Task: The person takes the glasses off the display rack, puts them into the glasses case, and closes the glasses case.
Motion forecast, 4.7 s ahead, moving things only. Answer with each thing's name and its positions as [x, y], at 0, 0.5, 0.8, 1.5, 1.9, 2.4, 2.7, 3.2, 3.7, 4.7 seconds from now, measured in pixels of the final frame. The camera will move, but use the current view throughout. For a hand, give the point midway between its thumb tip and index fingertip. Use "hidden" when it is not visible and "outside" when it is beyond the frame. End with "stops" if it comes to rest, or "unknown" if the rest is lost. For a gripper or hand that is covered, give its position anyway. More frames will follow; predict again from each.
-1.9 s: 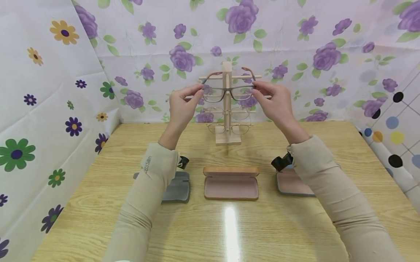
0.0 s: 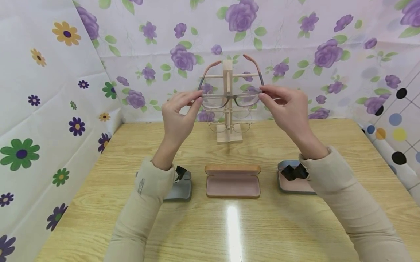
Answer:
gray glasses with orange temple tips: [232, 97] [231, 106] [231, 112] [230, 128] [231, 137] [231, 145] [232, 151] [233, 155] [234, 159] [233, 168]
left hand: [200, 96] [198, 105] [197, 111] [196, 126] [198, 136] [197, 143] [198, 148] [200, 151] [201, 156] [202, 155]
right hand: [256, 92] [257, 101] [258, 107] [257, 124] [257, 132] [259, 143] [259, 148] [261, 153] [260, 158] [260, 167]

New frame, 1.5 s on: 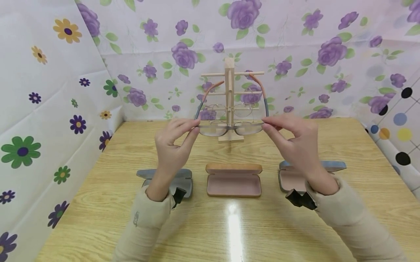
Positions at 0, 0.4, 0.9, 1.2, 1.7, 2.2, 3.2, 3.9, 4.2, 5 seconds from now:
gray glasses with orange temple tips: [232, 127] [232, 136] [233, 145] [234, 150] [235, 154] [235, 159] [235, 167] stops
left hand: [198, 125] [199, 135] [198, 142] [199, 147] [201, 151] [202, 155] [203, 154] [207, 159] stops
right hand: [259, 123] [259, 131] [261, 142] [261, 147] [263, 153] [262, 158] [262, 166] stops

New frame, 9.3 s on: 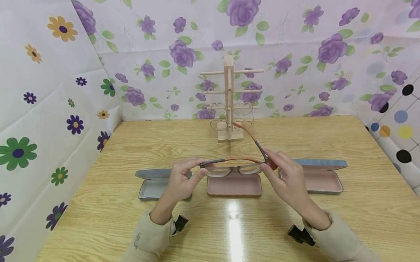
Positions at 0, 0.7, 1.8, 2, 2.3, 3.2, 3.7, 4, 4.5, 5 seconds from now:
gray glasses with orange temple tips: [234, 167] [234, 167] [233, 167] [234, 167] [234, 167] [234, 166] [234, 167] [233, 169] [226, 171] [218, 172]
left hand: [208, 165] [208, 164] [208, 164] [208, 163] [208, 163] [201, 151] [206, 161] [205, 162] [199, 165] [192, 166]
right hand: [258, 156] [255, 155] [255, 158] [255, 159] [255, 160] [255, 160] [254, 162] [253, 164] [246, 169] [237, 168]

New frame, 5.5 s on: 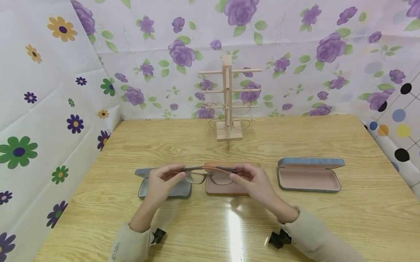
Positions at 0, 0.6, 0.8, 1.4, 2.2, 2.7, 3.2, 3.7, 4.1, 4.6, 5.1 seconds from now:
gray glasses with orange temple tips: [209, 174] [199, 178] [197, 179] [187, 180] [174, 182] [169, 183] [166, 185] stops
left hand: [183, 169] [176, 173] [174, 174] [164, 176] [152, 177] [149, 179] [146, 182] stops
right hand: [227, 171] [219, 174] [216, 174] [206, 177] [194, 178] [188, 179] [184, 180] [183, 182] [185, 181] [184, 185] [185, 185]

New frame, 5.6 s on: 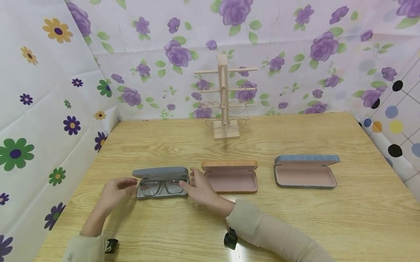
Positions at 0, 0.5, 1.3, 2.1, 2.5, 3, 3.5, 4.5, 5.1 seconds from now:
left hand: [137, 181] [134, 169] [139, 172] [142, 174] [141, 176] [141, 177] [141, 177] [142, 179] [150, 164]
right hand: [184, 172] [183, 165] [181, 168] [184, 169] [185, 171] [184, 173] [184, 173] [187, 176] [193, 170]

